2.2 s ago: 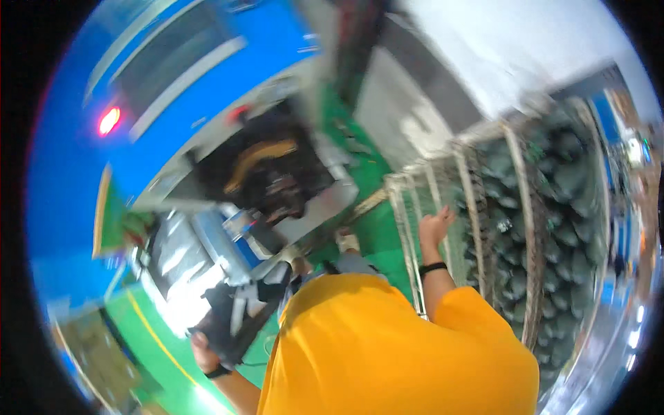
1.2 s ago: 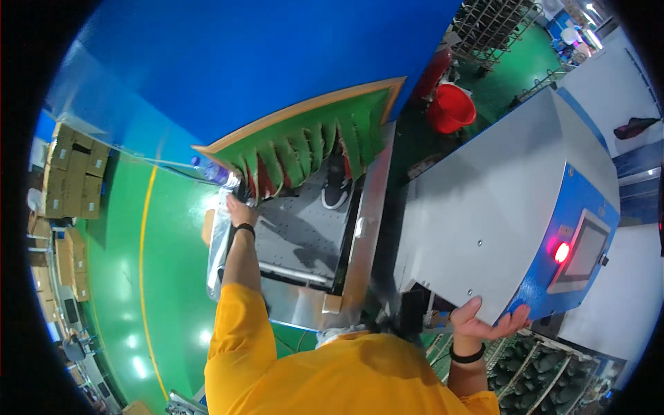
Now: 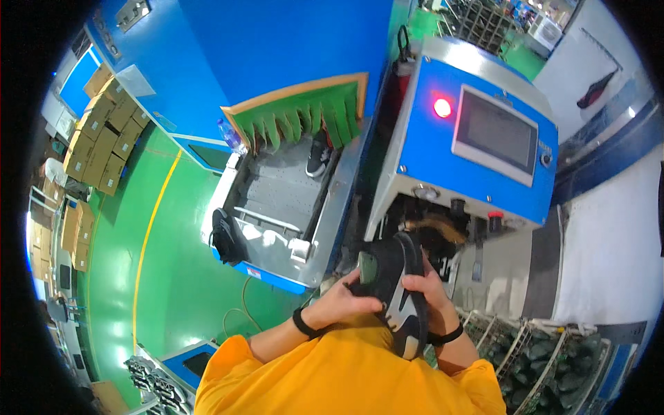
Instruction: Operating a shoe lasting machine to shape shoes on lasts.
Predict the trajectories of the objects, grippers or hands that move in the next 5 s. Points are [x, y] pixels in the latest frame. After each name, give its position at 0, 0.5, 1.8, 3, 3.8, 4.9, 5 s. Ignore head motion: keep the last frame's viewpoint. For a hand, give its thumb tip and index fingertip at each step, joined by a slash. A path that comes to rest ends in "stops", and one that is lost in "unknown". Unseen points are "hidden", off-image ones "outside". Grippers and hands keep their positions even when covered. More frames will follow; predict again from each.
black sneaker with white stripes: [399, 290] [442, 326] [441, 246] [427, 267] [370, 310] [315, 270] [287, 252]
green shoe last: [366, 267] [421, 287] hidden hidden [427, 284] hidden hidden
left hand: [384, 302]/[383, 267] [414, 327]/[409, 325] [382, 271]/[384, 278] [452, 281]/[447, 262] [373, 284]/[380, 299] [281, 277]/[282, 268] [269, 273]/[264, 268]
right hand: [407, 275]/[406, 238] [459, 315]/[441, 301] [421, 253]/[451, 235] [399, 294]/[436, 290] [410, 313]/[435, 291] [450, 358]/[447, 356] [440, 337]/[440, 334]

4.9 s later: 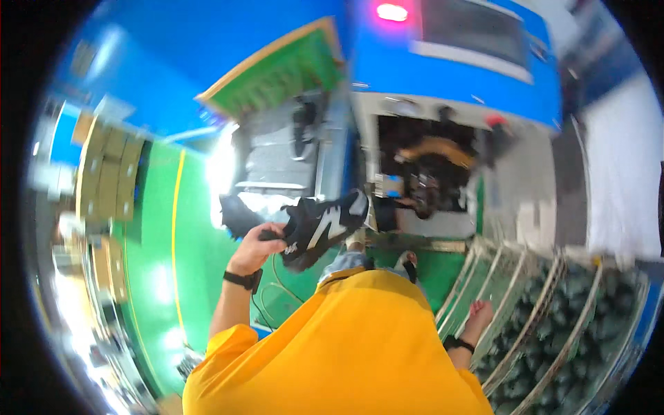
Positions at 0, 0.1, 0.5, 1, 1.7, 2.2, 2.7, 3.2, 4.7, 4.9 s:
black sneaker with white stripes: [239, 216] [239, 216] [226, 215] [246, 321] hidden hidden hidden hidden hidden hidden
black sneaker with white stripes: [322, 228] [293, 217] [249, 206] [270, 305] hidden hidden hidden hidden hidden hidden
black sneaker with white stripes: [304, 129] [304, 129] [304, 129] [304, 129] [304, 129] [304, 129] [295, 144] [315, 195] [449, 206] [447, 209]
left hand: [288, 244]/[289, 234] [280, 243]/[275, 239] [264, 231]/[258, 231] [280, 325]/[274, 327] [286, 330]/[279, 330] [309, 156]/[290, 143] [303, 159]/[301, 153] [313, 216]/[333, 186] [381, 231]/[379, 233] [386, 225]/[382, 233]
right hand: [490, 299]/[486, 298] [475, 278]/[475, 274] [434, 249]/[438, 238] [418, 240]/[415, 225] [381, 168]/[375, 149] [383, 122]/[408, 89] [372, 124]/[395, 95] [327, 234]/[361, 153] [440, 192]/[460, 151] [442, 204]/[460, 162]

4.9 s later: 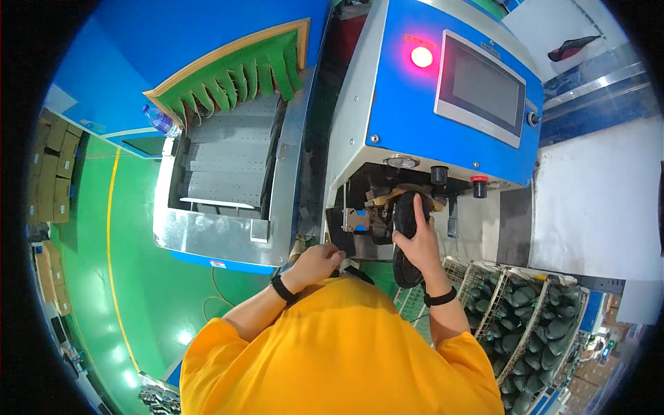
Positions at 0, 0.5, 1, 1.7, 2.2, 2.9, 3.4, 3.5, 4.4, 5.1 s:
black sneaker with white stripes: [409, 239] [414, 273] [422, 256] [403, 229] [404, 234] [347, 277] [403, 307] [406, 307] [196, 213] [204, 213]
green shoe last: hidden [400, 246] hidden hidden [406, 203] [393, 228] [432, 357] hidden hidden hidden
left hand: [346, 251]/[339, 257] [394, 281]/[383, 271] [373, 268]/[371, 261] [342, 248]/[339, 251] [380, 236]/[382, 256] [346, 243]/[355, 255] [400, 305]/[393, 287] [403, 305]/[401, 290] [197, 238]/[191, 228] [242, 116]/[240, 111]
right hand: [401, 232]/[422, 193] [431, 265]/[419, 247] [425, 250]/[444, 216] [393, 210]/[422, 184] [389, 264]/[413, 240] [388, 253]/[400, 229] [428, 352]/[437, 363] [432, 353]/[439, 362] [431, 258]/[434, 249] [388, 188]/[428, 169]

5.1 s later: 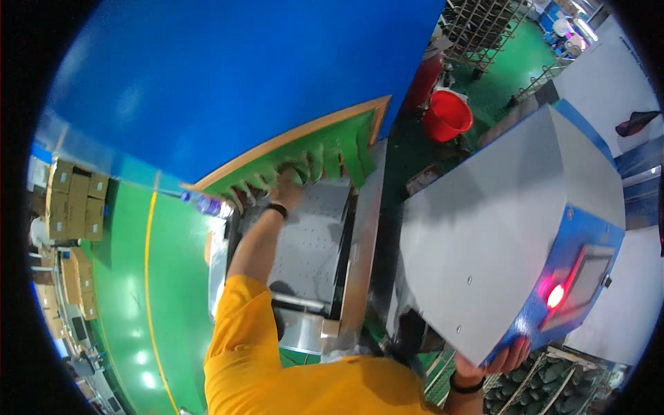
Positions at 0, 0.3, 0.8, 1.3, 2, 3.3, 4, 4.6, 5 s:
black sneaker with white stripes: hidden [272, 184] [299, 213] [405, 376] [475, 383] [468, 336] [405, 378] [449, 413] [445, 401]
green shoe last: hidden hidden hidden [372, 374] [467, 362] [474, 312] [456, 333] outside hidden
left hand: [299, 187]/[295, 178] [273, 159]/[268, 161] [306, 206]/[304, 202] [371, 395]/[385, 338] [443, 409]/[434, 411] [437, 351]/[435, 348] [406, 358]/[412, 360] [459, 412]/[448, 400] [448, 401]/[442, 391]
right hand: [471, 346]/[510, 344] [467, 347]/[505, 344] [463, 348]/[501, 340] [396, 403]/[462, 362] [484, 369]/[487, 343] [447, 350]/[474, 343] [446, 350]/[454, 328] outside outside

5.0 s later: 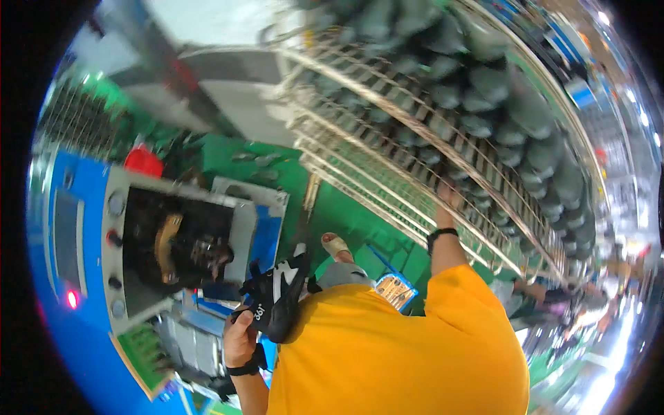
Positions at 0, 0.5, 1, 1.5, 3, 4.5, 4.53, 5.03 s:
black sneaker with white stripes: [213, 386] [213, 386] [244, 405] outside hidden hidden hidden hidden
black sneaker with white stripes: [276, 298] [236, 364] [244, 380] outside hidden hidden hidden hidden
black sneaker with white stripes: [158, 316] [158, 316] [158, 316] [158, 316] [178, 329] [233, 262] [231, 263] [217, 258]
left hand: [251, 309]/[258, 300] [256, 380]/[251, 380] [264, 381]/[263, 385] [428, 412]/[433, 414] [179, 323]/[177, 329] [249, 292]/[247, 277] [249, 294]/[249, 279] [243, 264]/[248, 254]
right hand: [445, 185]/[457, 180] [330, 218]/[330, 214] [266, 266]/[257, 256] [268, 268]/[260, 265] [154, 319]/[130, 308] [220, 242]/[216, 225] [219, 243]/[214, 222] [206, 261]/[179, 236]

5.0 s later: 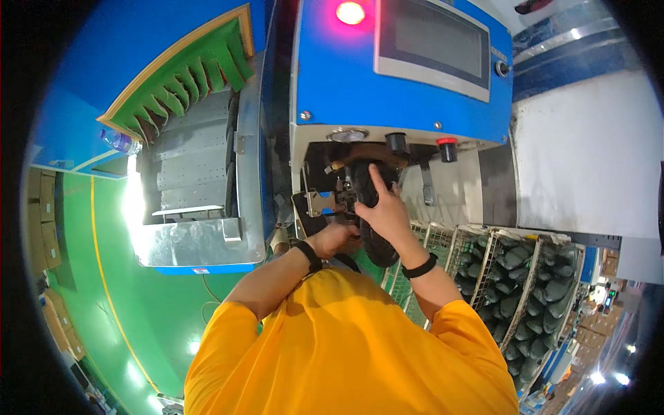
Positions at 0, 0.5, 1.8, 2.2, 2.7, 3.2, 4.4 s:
black sneaker with white stripes: [373, 213] [370, 205] [345, 284] [358, 299] [417, 317] [416, 306] [158, 204]
green shoe last: hidden hidden [364, 217] [376, 245] [417, 361] hidden hidden
left hand: [360, 230]/[365, 228] [335, 236]/[341, 240] [336, 266]/[344, 273] [324, 269]/[334, 257] [392, 300]/[390, 286] [387, 293]/[383, 279] [212, 139]/[210, 128]
right hand: [367, 201]/[384, 162] [364, 195]/[390, 161] [374, 245]/[388, 230] [372, 281]/[395, 244] [410, 356]/[424, 366] [425, 352]/[425, 353] [349, 183]/[392, 155]

